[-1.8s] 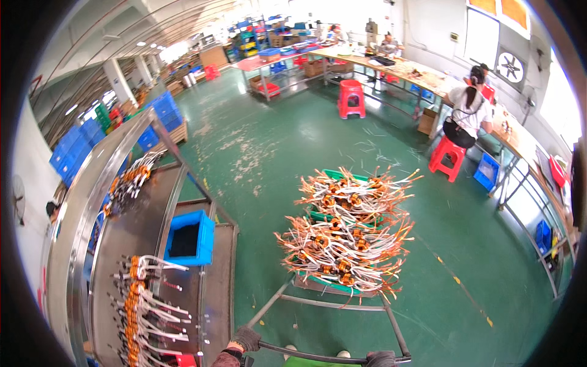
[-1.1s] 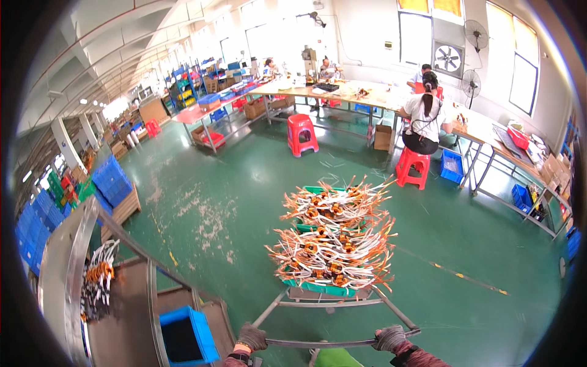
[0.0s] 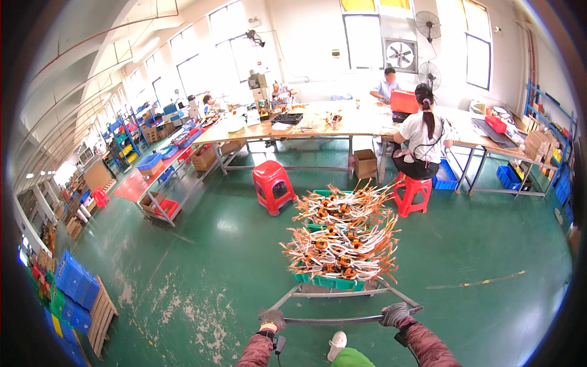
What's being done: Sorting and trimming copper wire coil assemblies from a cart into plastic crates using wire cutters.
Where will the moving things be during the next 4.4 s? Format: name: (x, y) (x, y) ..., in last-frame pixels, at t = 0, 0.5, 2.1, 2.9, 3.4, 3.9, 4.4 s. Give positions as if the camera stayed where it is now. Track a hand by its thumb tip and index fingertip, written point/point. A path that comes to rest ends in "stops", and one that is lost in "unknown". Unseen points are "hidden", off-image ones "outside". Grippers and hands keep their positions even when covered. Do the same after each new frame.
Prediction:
metal push cart with crates of coils: (341, 261) (342, 241) (345, 214) stops
blue-handled wire cutters: hidden (309, 129) (309, 129) (309, 128) (318, 123) (316, 159) (309, 164)
left hand: (280, 322)/(277, 319) (263, 281)/(260, 268) (237, 138)/(237, 140) (306, 130)/(304, 131) (316, 128)/(315, 127) (325, 154)/(325, 157) (328, 175)/(330, 175)
right hand: (383, 321)/(388, 317) (359, 281)/(364, 272) (299, 140)/(301, 140) (311, 142)/(314, 144) (314, 123)/(327, 126) (308, 156)/(312, 163) (302, 163)/(304, 171)

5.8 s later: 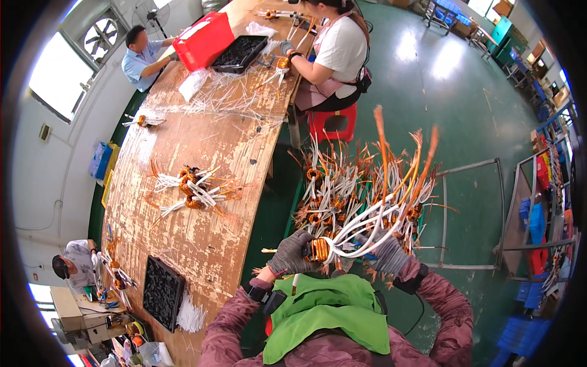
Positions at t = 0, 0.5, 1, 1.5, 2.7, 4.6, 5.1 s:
blue-handled wire cutters: (360, 242) (408, 244) (373, 241) (386, 246) (382, 254) (355, 254) (320, 273)
copper coil with white leads: (318, 250) (295, 191) (308, 197) (322, 204) (335, 202) (178, 206) (178, 206)
left hand: (319, 262)/(316, 239) (293, 203)/(292, 186) (284, 198)/(304, 194) (304, 209)/(320, 207) (315, 208)/(333, 207) (201, 237)/(195, 230) (299, 275)/(302, 269)
right hand: (367, 255)/(362, 240) (397, 244)/(399, 229) (367, 235)/(369, 212) (382, 239)/(377, 218) (373, 246)/(381, 226) (316, 252)/(302, 247) (299, 287)/(287, 276)

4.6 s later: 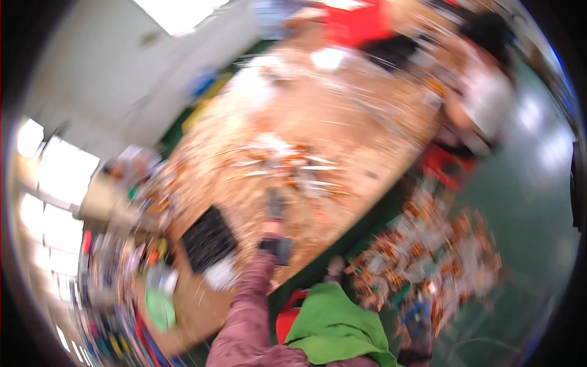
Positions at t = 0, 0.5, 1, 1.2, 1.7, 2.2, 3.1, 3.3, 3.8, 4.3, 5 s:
blue-handled wire cutters: (417, 317) (395, 292) (348, 270) (339, 265) (313, 227) (331, 230) (318, 236) (315, 237) (264, 243) (259, 227) (259, 227)
blue-handled wire cutters: hidden (150, 218) (150, 218) (150, 218) (150, 218) (150, 218) (146, 196) (152, 216) (214, 267) (330, 278) (388, 321)
left hand: (276, 207)/(273, 198) (355, 301)/(359, 295) (274, 293)/(277, 288) (254, 315)/(256, 311) (165, 319)/(168, 318) (159, 227)/(163, 226) (158, 197)/(159, 193) (165, 226)/(170, 221) (226, 275)/(243, 273) (332, 295)/(327, 296) (402, 219)/(397, 216)
right hand: (383, 291)/(372, 277) (350, 313)/(345, 296) (343, 290)/(344, 278) (338, 284)/(338, 272) (307, 242)/(304, 231) (315, 244)/(322, 231) (297, 226)/(302, 213) (300, 248)/(307, 234) (252, 265)/(261, 242) (324, 302)/(333, 274) (376, 329)/(383, 324)

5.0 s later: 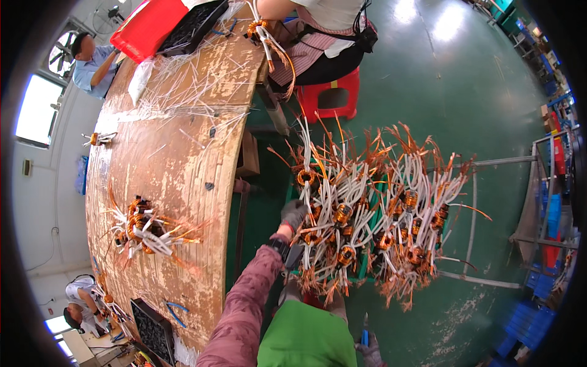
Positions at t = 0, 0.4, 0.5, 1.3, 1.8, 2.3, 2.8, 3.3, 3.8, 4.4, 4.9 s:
blue-handled wire cutters: (365, 334) (368, 331) (366, 332) (368, 333) outside outside outside outside outside outside outside
copper coil with white leads: (305, 177) (305, 172) (308, 173) (290, 293) (277, 341) (283, 363) (290, 360) (231, 317) (258, 299) (298, 279) (305, 277)
left hand: (308, 205)/(302, 203) (308, 172)/(290, 173) (311, 174)/(292, 173) (295, 307)/(281, 285) (285, 354)/(258, 339) outside outside (236, 341)/(221, 315) (225, 319)/(250, 312) (262, 298)/(276, 299) (282, 298)/(300, 291)
right hand: (358, 345)/(364, 333) (362, 344)/(367, 335) (360, 345)/(365, 336) (360, 336)/(371, 313) (339, 366)/(342, 341) (350, 365)/(357, 342) (345, 366)/(355, 345) outside outside outside/(369, 360) (360, 366)/(366, 346)

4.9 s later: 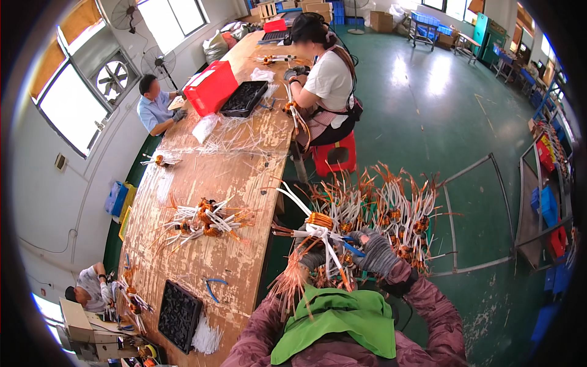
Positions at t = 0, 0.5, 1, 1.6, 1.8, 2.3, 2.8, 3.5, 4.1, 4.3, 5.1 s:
blue-handled wire cutters: (213, 286) (213, 286) (213, 286) (213, 286) (213, 286) (213, 286) (213, 286) (227, 286) (182, 306) (145, 337) (129, 327)
blue-handled wire cutters: (350, 245) (355, 246) (347, 248) (363, 239) (357, 234) (352, 240) (384, 248) (335, 273) (331, 257) hidden hidden
copper coil with white leads: (319, 223) (320, 223) (321, 221) (323, 221) (322, 224) (321, 228) (256, 238) (213, 248) stops
left hand: (307, 228)/(317, 227) (303, 224)/(312, 221) (307, 219)/(322, 219) (308, 220)/(319, 220) (306, 224)/(317, 224) (308, 232)/(321, 228) (255, 240)/(253, 237) (225, 288)/(223, 290) (195, 313)/(194, 318) (152, 336)/(154, 338) (132, 323)/(132, 327)
right hand: (354, 258)/(353, 235) (357, 256)/(354, 242) (342, 260)/(338, 236) (360, 248)/(359, 230) (366, 241)/(363, 219) (357, 247)/(358, 229) (381, 254)/(380, 245) (336, 281)/(334, 269) (304, 245)/(295, 234) (275, 246)/(265, 236) (206, 231)/(197, 227)

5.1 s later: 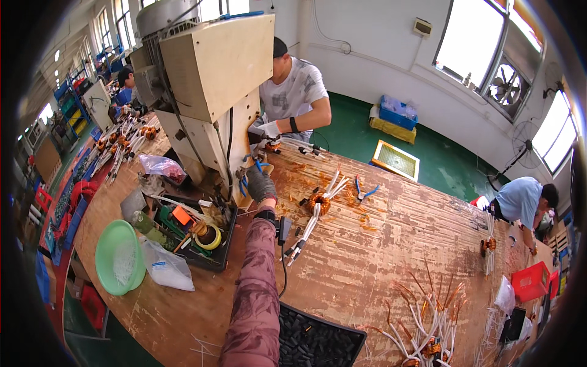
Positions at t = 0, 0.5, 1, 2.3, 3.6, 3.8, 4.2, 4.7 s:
left hand: (268, 171)/(260, 170) (267, 171)/(260, 178) (273, 188)/(275, 188) outside unknown
right hand: (423, 328)/(431, 315) (420, 326)/(425, 313) outside outside unknown

